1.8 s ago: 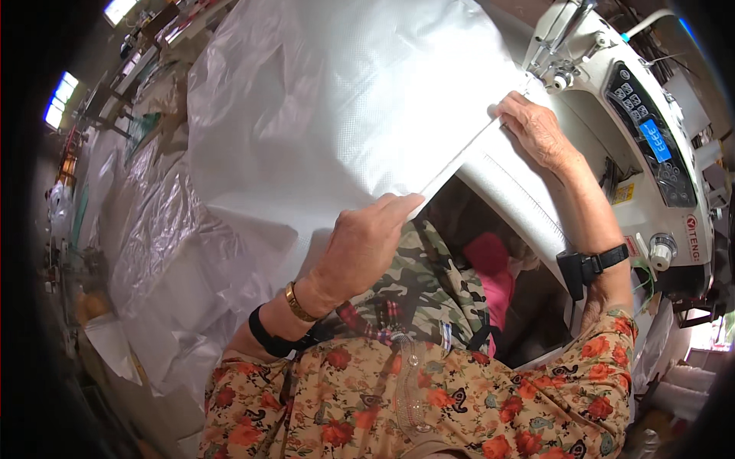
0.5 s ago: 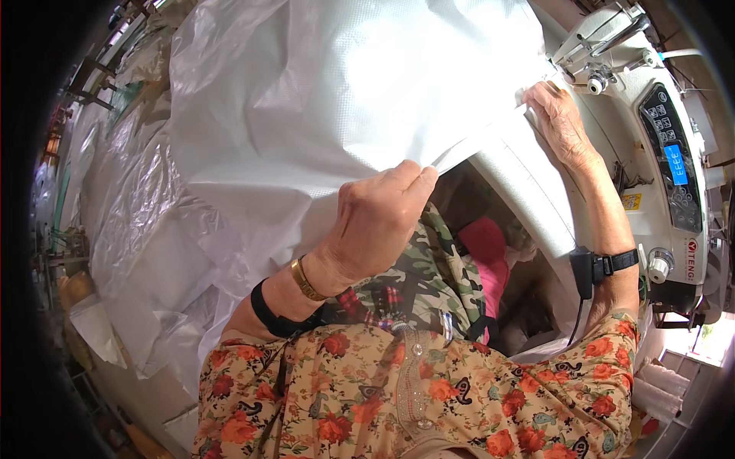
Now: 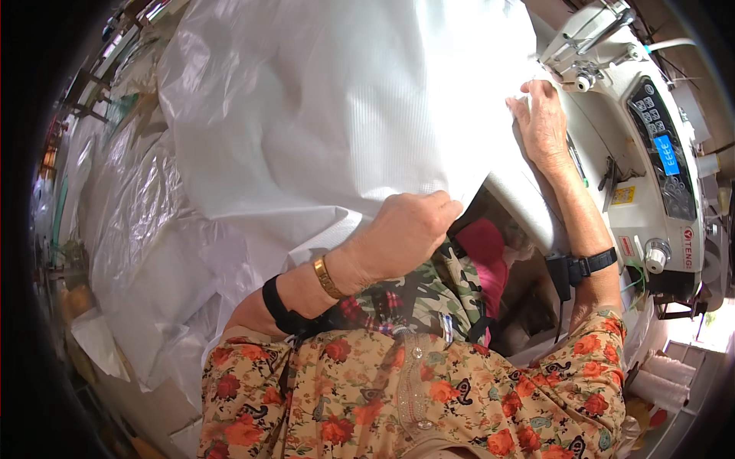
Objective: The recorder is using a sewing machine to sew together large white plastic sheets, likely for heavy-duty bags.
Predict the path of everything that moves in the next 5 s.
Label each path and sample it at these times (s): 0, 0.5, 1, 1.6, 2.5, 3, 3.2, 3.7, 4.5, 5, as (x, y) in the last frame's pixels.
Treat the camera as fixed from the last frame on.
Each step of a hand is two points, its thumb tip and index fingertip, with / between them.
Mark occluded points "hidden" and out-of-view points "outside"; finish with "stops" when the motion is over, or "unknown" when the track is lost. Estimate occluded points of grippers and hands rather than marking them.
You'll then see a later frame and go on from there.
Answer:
large white woven plastic bag with clear liner: (350, 115) (357, 98) (353, 95) (354, 71) (340, 75) (352, 87) (355, 84) (385, 120) (402, 139) (395, 155)
left hand: (439, 227)/(458, 208) (446, 224)/(458, 212) (453, 199)/(459, 191) (474, 142)/(477, 142) (424, 105)/(408, 64) (427, 91)/(413, 55) (428, 91)/(413, 56) (432, 96)/(410, 59) (363, 156)/(365, 157) (378, 224)/(388, 195)
right hand: (512, 103)/(524, 91) (510, 120)/(523, 105) (512, 109)/(523, 102) (512, 110)/(515, 102) (521, 106)/(525, 99) (371, 209)/(377, 216) (376, 207)/(377, 213) (490, 281)/(484, 283) (396, 253)/(378, 251) (425, 267)/(423, 265)

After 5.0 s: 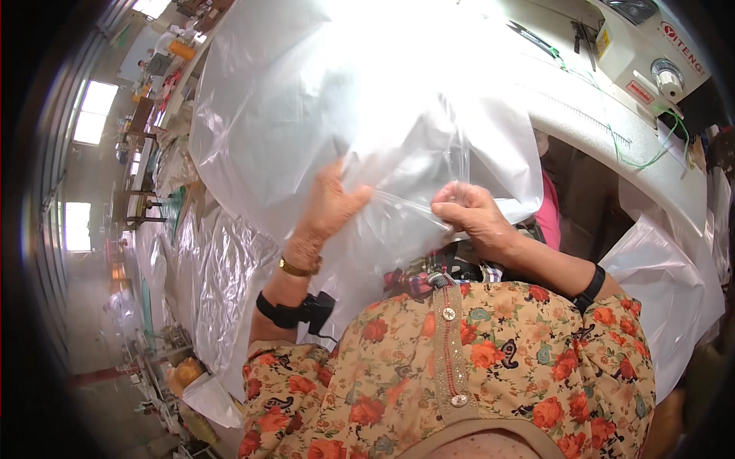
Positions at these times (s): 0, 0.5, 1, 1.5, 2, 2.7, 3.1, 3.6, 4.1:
large white woven plastic bag with clear liner: (356, 126) (346, 127) (346, 127) (352, 119) (343, 135) (308, 137) (307, 149) (295, 64) (304, 110)
left hand: (372, 187)/(374, 161) (371, 166)/(355, 164) (386, 204)/(394, 195) (398, 186)/(401, 189) (398, 179)/(395, 193) (415, 194)/(418, 191) (410, 185)/(406, 199) (300, 95)/(295, 97) (378, 201)/(378, 199)
right hand: (431, 208)/(432, 209) (437, 212)/(436, 213) (399, 235)/(412, 230) (402, 251)/(399, 243) (532, 174)/(539, 173) (428, 221)/(438, 213) (410, 240)/(418, 227) (293, 166)/(297, 152) (393, 194)/(389, 183)

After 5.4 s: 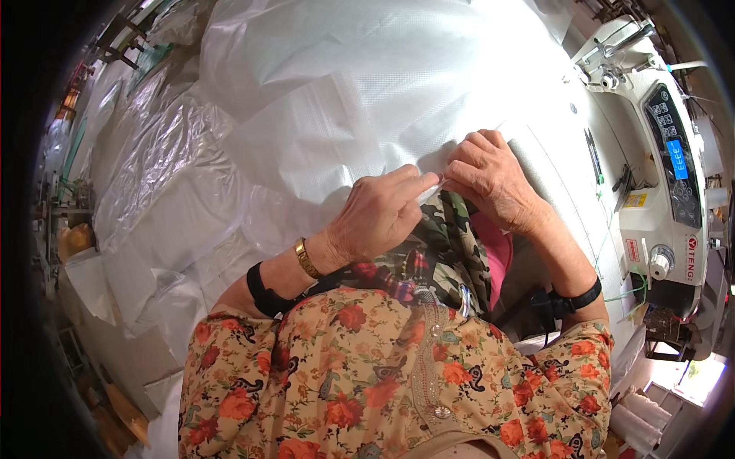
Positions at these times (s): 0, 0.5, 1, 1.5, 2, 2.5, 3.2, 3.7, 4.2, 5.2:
large white woven plastic bag with clear liner: (379, 98) (382, 90) (380, 92) (376, 89) (375, 97) (378, 99) (429, 51) (433, 29) (422, 18) (396, 55)
left hand: (414, 199)/(436, 177) (427, 188)/(446, 159) (431, 190)/(453, 161) (437, 177)/(455, 161) (425, 182)/(441, 163) (445, 215)/(459, 210) (472, 192)/(459, 197) (520, 138)/(515, 137) (548, 98)/(544, 96) (483, 80)/(476, 40)
right hand: (449, 187)/(451, 177) (446, 179)/(450, 173) (462, 157)/(479, 149) (505, 120)/(528, 112) (531, 102)/(550, 97) (553, 109)/(566, 105) (550, 117)/(568, 108) (540, 117)/(562, 103) (542, 109)/(555, 95) (435, 167)/(440, 170)

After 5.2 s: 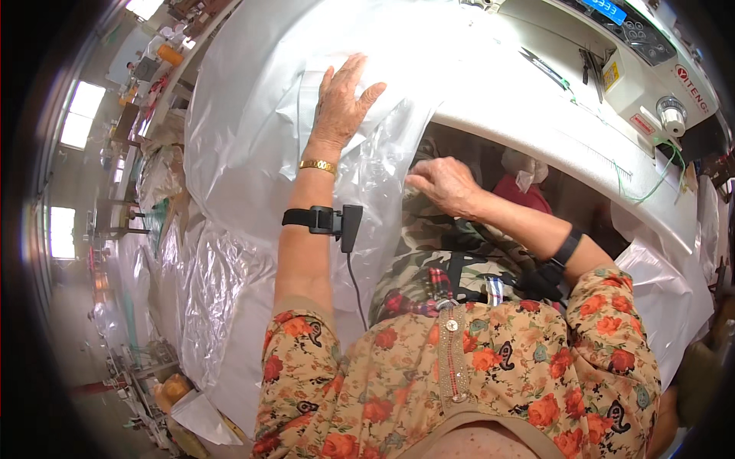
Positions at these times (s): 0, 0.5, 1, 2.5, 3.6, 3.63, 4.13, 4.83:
large white woven plastic bag with clear liner: (316, 120) (322, 115) (365, 135) (342, 149) (339, 135) (338, 131) (344, 118) (356, 149)
right hand: (408, 181)/(418, 180) (409, 193)/(418, 199) (530, 181)/(526, 206) (378, 170)/(367, 181) (444, 214)/(438, 223) (447, 216)/(441, 226) (447, 225)/(444, 243) (431, 259)/(439, 259)

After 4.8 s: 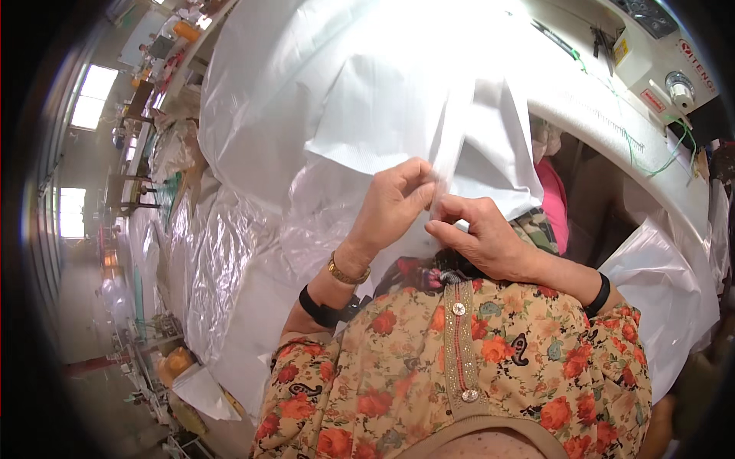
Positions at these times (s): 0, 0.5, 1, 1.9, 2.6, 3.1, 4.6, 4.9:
large white woven plastic bag with clear liner: (356, 109) (362, 116) (372, 104) (365, 105) (353, 98) (351, 73) (341, 126) (340, 124)
left hand: (434, 186)/(435, 189) (429, 187)/(433, 188) (427, 189)/(433, 193) (426, 176)/(423, 184) (444, 186)/(445, 186) (378, 142)/(375, 150) (417, 191)/(402, 173) (411, 185)/(407, 145)
right hand: (430, 225)/(439, 228) (420, 238)/(431, 234) (424, 243)/(425, 233) (523, 177)/(531, 168) (452, 213)/(459, 208) (470, 136)/(477, 106) (433, 174)/(427, 169) (426, 170)/(422, 164)

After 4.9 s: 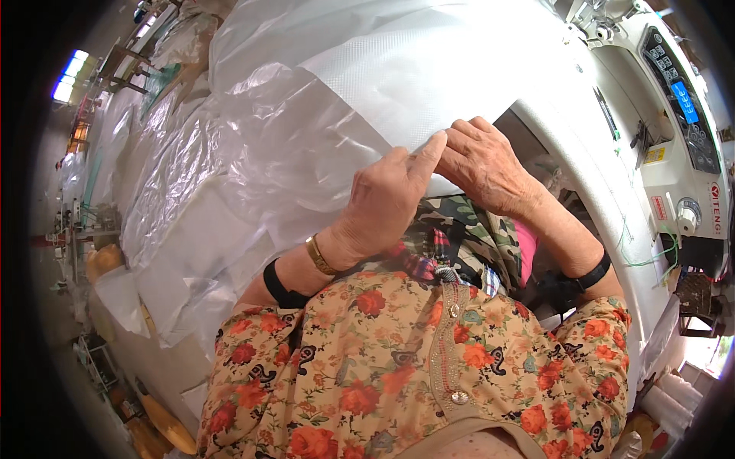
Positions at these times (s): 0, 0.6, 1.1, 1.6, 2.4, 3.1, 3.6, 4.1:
large white woven plastic bag with clear liner: (379, 80) (372, 68) (385, 58) (372, 42) (419, 1) outside stops
left hand: (420, 173)/(438, 134) (437, 154)/(450, 140) (432, 174)/(447, 165) (443, 188)/(459, 183) (454, 163)/(465, 160) (538, 84)/(528, 86) (557, 53)/(549, 53) (535, 65)/(530, 65)
right hand: (439, 165)/(439, 157) (490, 106)/(487, 96) (529, 86)/(541, 70) (561, 70)/(574, 57) (549, 68)/(566, 64) (543, 76)/(562, 52) (564, 69)/(564, 53) (567, 69)/(559, 60)

